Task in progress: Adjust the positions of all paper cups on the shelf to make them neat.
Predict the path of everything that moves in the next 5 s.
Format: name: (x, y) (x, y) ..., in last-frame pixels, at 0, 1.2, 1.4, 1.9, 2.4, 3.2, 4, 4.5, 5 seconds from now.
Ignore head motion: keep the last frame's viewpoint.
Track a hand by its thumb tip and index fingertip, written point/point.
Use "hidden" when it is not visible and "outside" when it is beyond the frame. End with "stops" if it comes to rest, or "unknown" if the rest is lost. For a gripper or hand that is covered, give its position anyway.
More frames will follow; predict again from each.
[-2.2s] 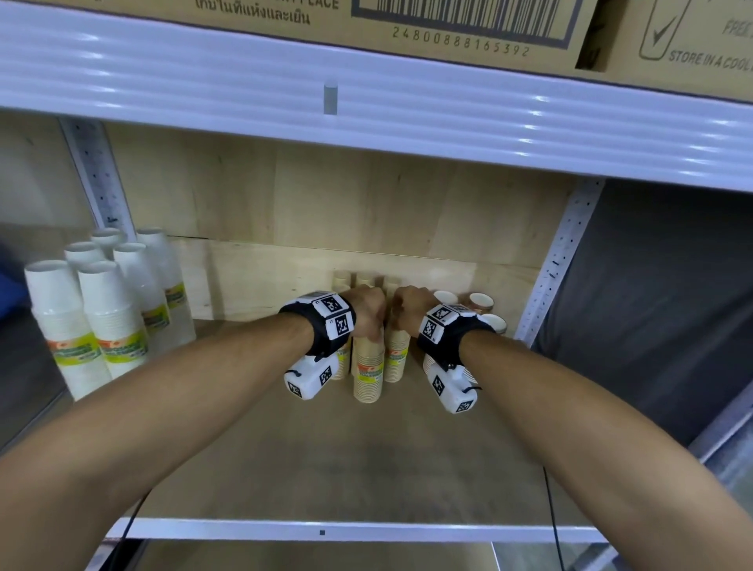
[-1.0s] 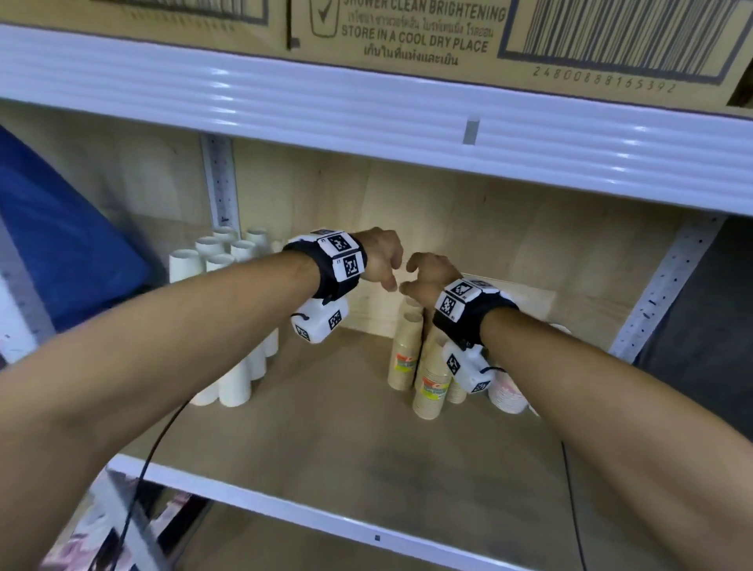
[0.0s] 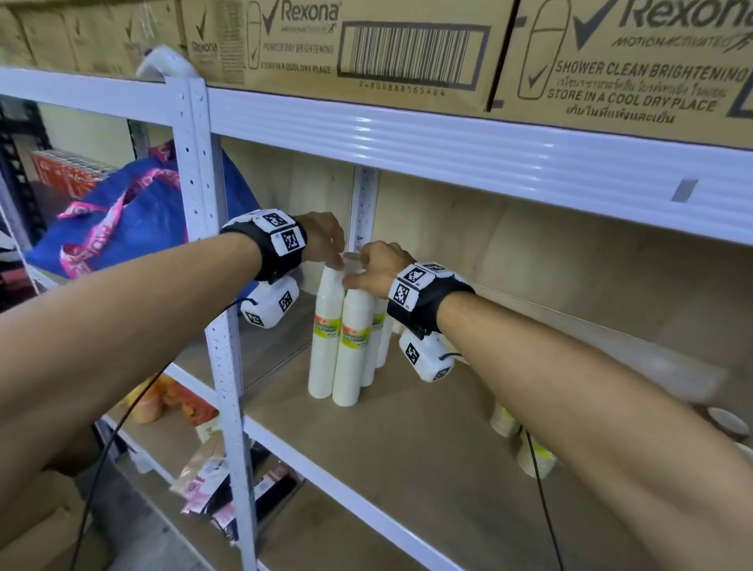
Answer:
white paper cup stack: (326, 331) (377, 337) (406, 326) (452, 309) (461, 304) (455, 268) stops
white paper cup stack: (353, 339) (406, 343) (436, 335) (481, 316) (487, 299) (469, 276) stops
left hand: (342, 265)/(340, 252) (396, 284)/(402, 273) (422, 279)/(428, 268) (463, 276)/(471, 263) (471, 273)/(479, 261) (478, 253)/(482, 232) (372, 234)/(371, 222) (360, 270)/(362, 257) (376, 269)/(378, 259)
right hand: (341, 283)/(359, 266) (403, 295)/(419, 281) (433, 294)/(450, 281) (477, 292)/(491, 276) (484, 288)/(497, 273) (492, 269)/(505, 252) (388, 248)/(398, 235) (370, 274)/(378, 261) (387, 276)/(398, 261)

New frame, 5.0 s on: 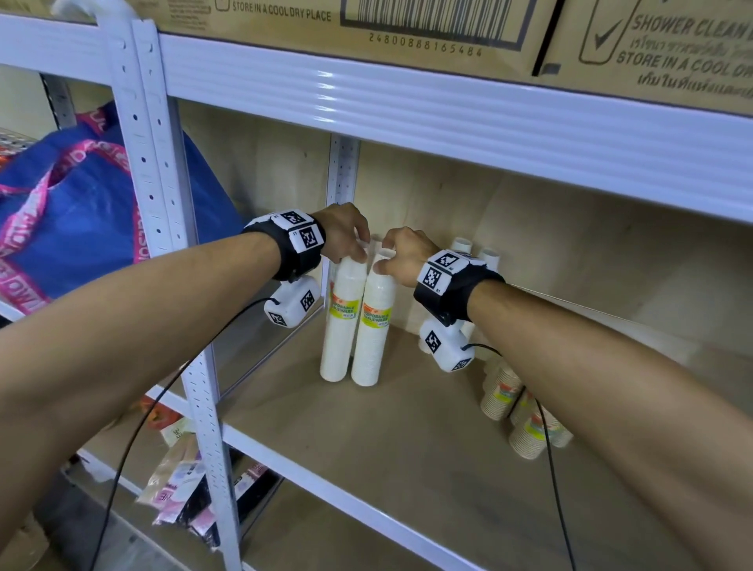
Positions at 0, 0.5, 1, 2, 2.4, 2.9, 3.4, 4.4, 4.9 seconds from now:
white paper cup stack: (342, 313) (411, 312) (446, 303) (454, 296) (429, 305) (429, 305) (429, 305) hidden hidden
white paper cup stack: (374, 319) (438, 321) (467, 317) (469, 315) (459, 327) (459, 327) (459, 327) (459, 327) hidden
white paper cup stack: hidden (345, 306) (345, 306) (345, 306) (345, 306) (345, 306) (340, 291) (413, 318) (433, 321)
white paper cup stack: (376, 314) (376, 314) (376, 314) (376, 314) (376, 314) (376, 314) (367, 294) (443, 327) (461, 330)
left hand: (365, 258)/(365, 246) (431, 261)/(431, 247) (459, 260)/(462, 244) (466, 255)/(467, 239) (428, 224)/(430, 211) (362, 237)/(358, 213) (352, 253)/(356, 237) (432, 270)/(439, 251) (450, 278)/(456, 261)
right hand: (377, 265)/(387, 248) (442, 269)/(452, 252) (473, 273)/(483, 257) (476, 261)/(486, 246) (439, 235)/(447, 214) (375, 247)/(385, 222) (369, 255)/(375, 238) (445, 275)/(460, 252) (468, 282)/(478, 263)

